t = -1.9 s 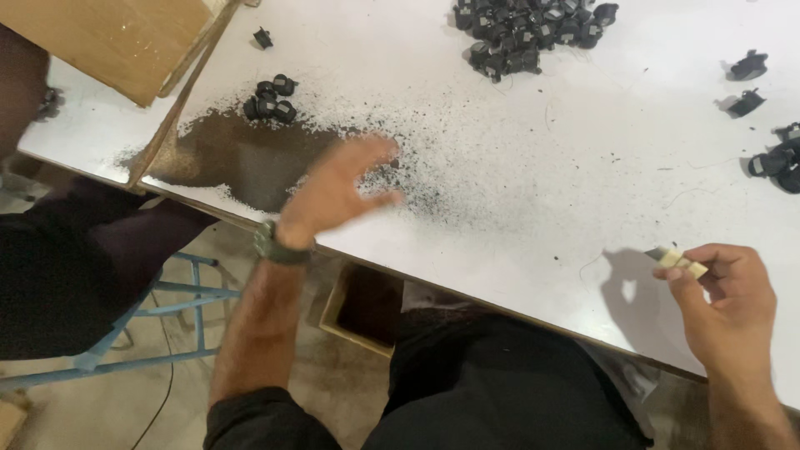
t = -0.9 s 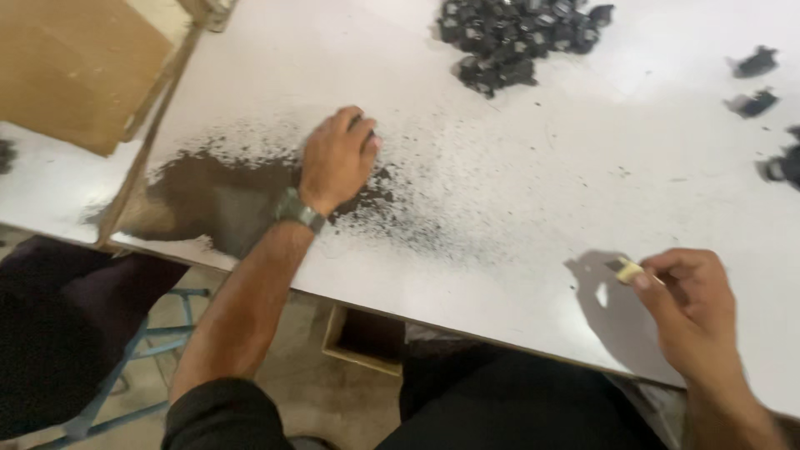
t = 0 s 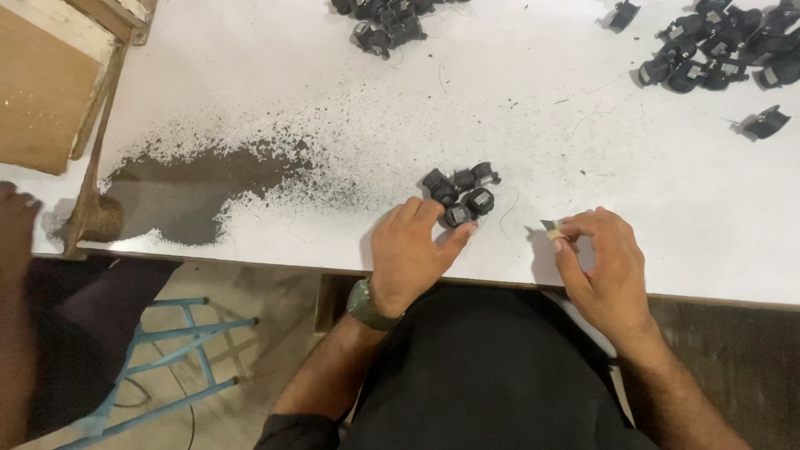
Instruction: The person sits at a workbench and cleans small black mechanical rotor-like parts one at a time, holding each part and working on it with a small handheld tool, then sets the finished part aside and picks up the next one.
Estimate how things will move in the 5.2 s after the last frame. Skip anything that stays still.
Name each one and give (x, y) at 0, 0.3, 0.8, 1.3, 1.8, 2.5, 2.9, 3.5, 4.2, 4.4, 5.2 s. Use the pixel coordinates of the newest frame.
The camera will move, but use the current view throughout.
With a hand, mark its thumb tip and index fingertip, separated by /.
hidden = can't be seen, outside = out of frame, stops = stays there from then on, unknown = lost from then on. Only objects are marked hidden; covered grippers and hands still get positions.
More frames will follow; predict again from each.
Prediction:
small blade tool with cream taped handle: (554, 231) (556, 232) (521, 242) (534, 244) (540, 283) (532, 299) (530, 301) (524, 305) (534, 247) stops
small black coil bobbin: (456, 215) (452, 220) (507, 263) (517, 263) (516, 263) (514, 264) stops
left hand: (466, 227)/(437, 218) (466, 235)/(456, 205) (520, 280)/(496, 244) (520, 299)/(492, 286) (508, 286)/(500, 269) (499, 284)/(502, 271) (504, 285)/(508, 275) (497, 279)/(497, 268) (485, 266)/(499, 243) (492, 270)/(495, 257) (487, 274)/(482, 270)
right hand: (559, 242)/(565, 230) (565, 251)/(556, 245) (507, 288)/(511, 247) (505, 281)/(520, 248) (534, 294)/(547, 288) (519, 296)/(526, 286) (516, 295)/(524, 287) (515, 296)/(519, 295) (514, 283)/(520, 254) (509, 288)/(516, 259) (512, 291)/(523, 261)

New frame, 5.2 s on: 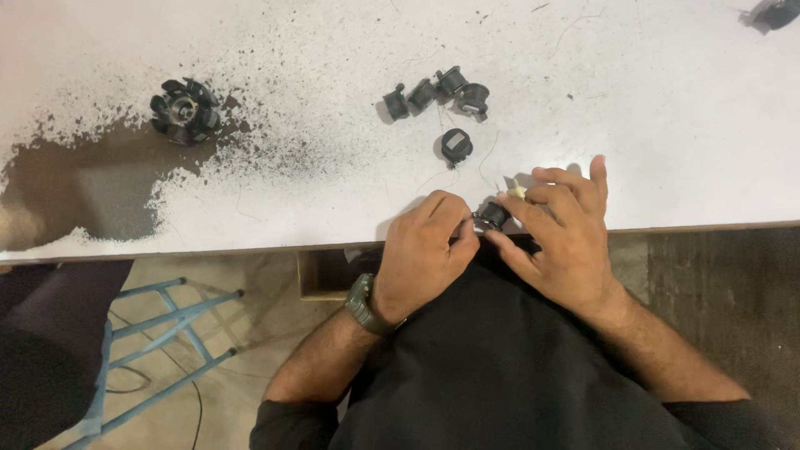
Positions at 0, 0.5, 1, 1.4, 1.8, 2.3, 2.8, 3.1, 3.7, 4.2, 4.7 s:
small blade tool with cream taped handle: (516, 191) (516, 246) (598, 163) (507, 174) (517, 184) (513, 235) (511, 242) (510, 241) (502, 235) (521, 213) (514, 183)
small black coil bobbin: (492, 215) (488, 220) (637, 99) stops
small black coil bobbin: (456, 145) (456, 145) (457, 145) (484, 194) (497, 205) (490, 207) stops
left hand: (467, 224)/(462, 220) (479, 235)/(470, 230) (474, 159)/(449, 125) (487, 203)/(482, 165) (483, 219)/(485, 207) (473, 225)/(470, 217) (484, 220)/(483, 218) (476, 222)/(475, 216) (474, 223)/(475, 214) (468, 221)/(466, 201) (454, 215)/(452, 210)
right hand: (496, 237)/(505, 204) (504, 240)/(509, 232) (579, 178)/(570, 170) (490, 217)/(494, 184) (493, 224)/(508, 198) (502, 237)/(510, 224) (497, 237)/(504, 231) (499, 237)/(502, 233) (498, 234)/(502, 233) (520, 220)/(506, 216) (496, 223)/(503, 195)

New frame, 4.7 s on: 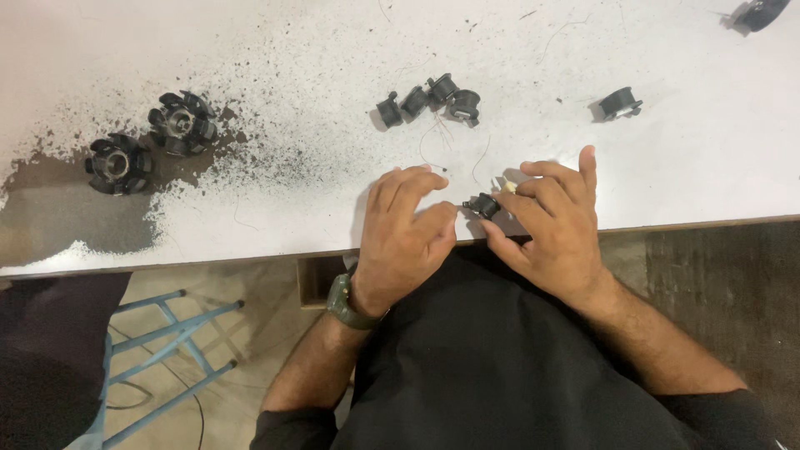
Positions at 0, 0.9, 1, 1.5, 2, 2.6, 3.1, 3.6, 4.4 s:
small blade tool with cream taped handle: (508, 186) (501, 195) (504, 194) (508, 243) (547, 213) (538, 166) (512, 187) (515, 242) (506, 248)
small black coil bobbin: (482, 206) (481, 217) (482, 216) (487, 221) (519, 181) (598, 97) stops
small black coil bobbin: (464, 105) (464, 105) (464, 105) (464, 105) (464, 105) (492, 198) (490, 210) (489, 211) (484, 213)
left hand: (450, 218)/(447, 214) (467, 215)/(464, 207) (459, 219)/(454, 208) (469, 235)/(461, 229) (471, 211)/(468, 207) (493, 210)/(499, 169) (473, 229)/(477, 215) (475, 234)/(478, 221) (471, 235)/(472, 233)
right hand: (491, 226)/(497, 198) (485, 237)/(493, 210) (486, 235)/(495, 208) (495, 240)/(501, 230) (528, 206)/(530, 195) (513, 222)/(522, 180) (494, 231)/(499, 197) (506, 239)/(508, 231) (494, 243)/(498, 236)

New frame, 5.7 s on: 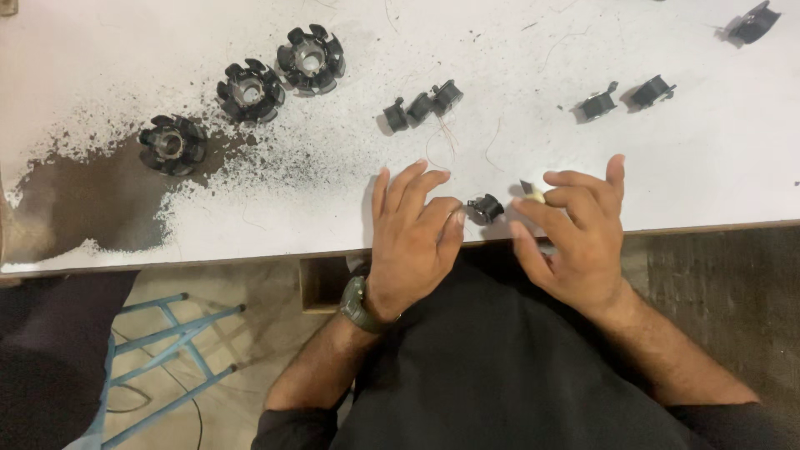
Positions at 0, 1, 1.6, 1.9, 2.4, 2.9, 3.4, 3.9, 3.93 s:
small blade tool with cream taped handle: (534, 194) (516, 196) (523, 194) (517, 246) (522, 248) (562, 193) (515, 196) (512, 248) (513, 247)
small black coil bobbin: (486, 209) (489, 217) (491, 219) (499, 224) (507, 215) (634, 118) stops
small black coil bobbin: (395, 116) (395, 116) (395, 116) (395, 116) (395, 116) (393, 120) (490, 220) stops
left hand: (459, 218)/(455, 205) (467, 227)/(470, 223) (473, 228)/(463, 222) (486, 237)/(475, 234) (490, 236)/(485, 231) (407, 129)/(394, 113) (477, 236)/(485, 224) (475, 238)/(474, 229) (475, 238)/(474, 229)
right hand: (516, 223)/(517, 205) (492, 235)/(506, 213) (503, 235)/(511, 208) (507, 247)/(514, 234) (510, 238)/(511, 229) (557, 210)/(553, 203) (496, 238)/(505, 213) (504, 250)/(502, 238) (504, 249)/(504, 237)

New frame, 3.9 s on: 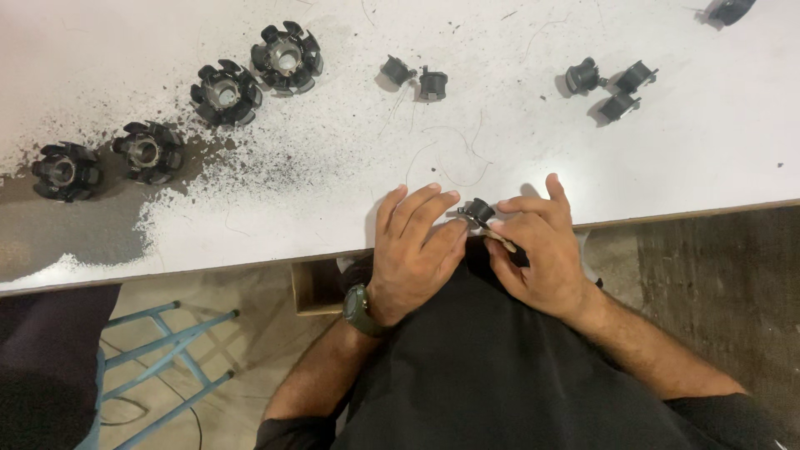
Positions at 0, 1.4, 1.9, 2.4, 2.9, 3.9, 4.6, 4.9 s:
small blade tool with cream taped handle: (501, 240) (494, 248) (495, 249) (488, 242) (489, 190) (498, 247) (499, 246) (623, 154)
small black coil bobbin: (476, 211) (470, 215) (469, 216) (468, 216) (468, 215) (480, 216) (482, 217) (579, 119)
left hand: (463, 233)/(461, 224) (458, 230)/(457, 228) (460, 234)/(459, 231) (460, 233)/(458, 232) (445, 235)/(439, 226) (464, 232)/(454, 227) (467, 232)/(462, 227) (440, 161)/(426, 131)
right hand: (493, 242)/(492, 231) (488, 243)/(487, 239) (483, 242)/(484, 238) (480, 236)/(477, 238) (471, 231)/(478, 203) (487, 248)/(492, 234) (490, 242)/(494, 240) (595, 161)/(615, 143)

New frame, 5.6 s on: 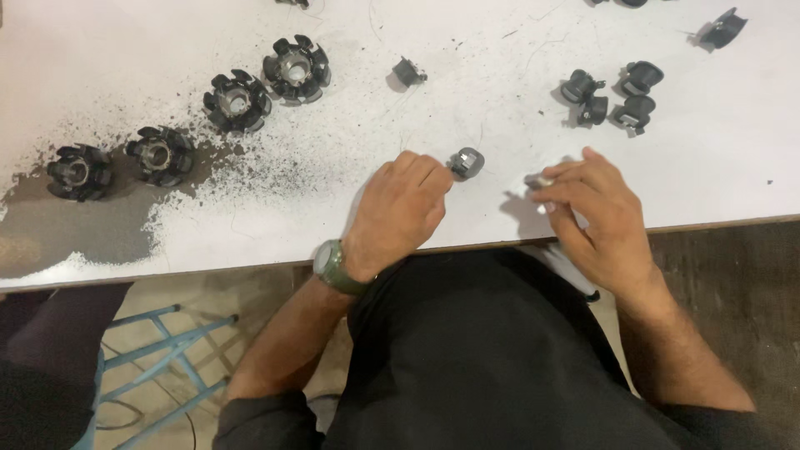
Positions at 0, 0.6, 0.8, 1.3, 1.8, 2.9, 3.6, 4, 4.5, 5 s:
small blade tool with cream taped handle: (538, 188) (531, 162) (502, 183) (509, 199) (497, 246) (499, 251) (492, 243) (498, 187) (491, 202) (491, 203)
small black coil bobbin: (465, 162) (475, 181) (481, 210) (483, 217) (481, 219) (478, 218) (476, 212) (479, 215) (478, 227) (477, 226)
left hand: (439, 195)/(444, 185) (478, 196)/(475, 169) (473, 222)/(477, 204) (469, 235)/(471, 223) (466, 235)/(462, 224) (464, 232)/(460, 223) (458, 239)/(456, 235) (461, 227)/(465, 194) (462, 228)/(464, 220) (461, 237)/(461, 231)
right hand: (546, 206)/(532, 202) (512, 210)/(520, 178) (489, 228)/(493, 196) (492, 238)/(502, 214) (492, 252)/(497, 240) (492, 249)/(494, 243) (485, 239)/(480, 233) (490, 233)/(492, 200) (479, 247)/(486, 216) (478, 245)/(487, 218)

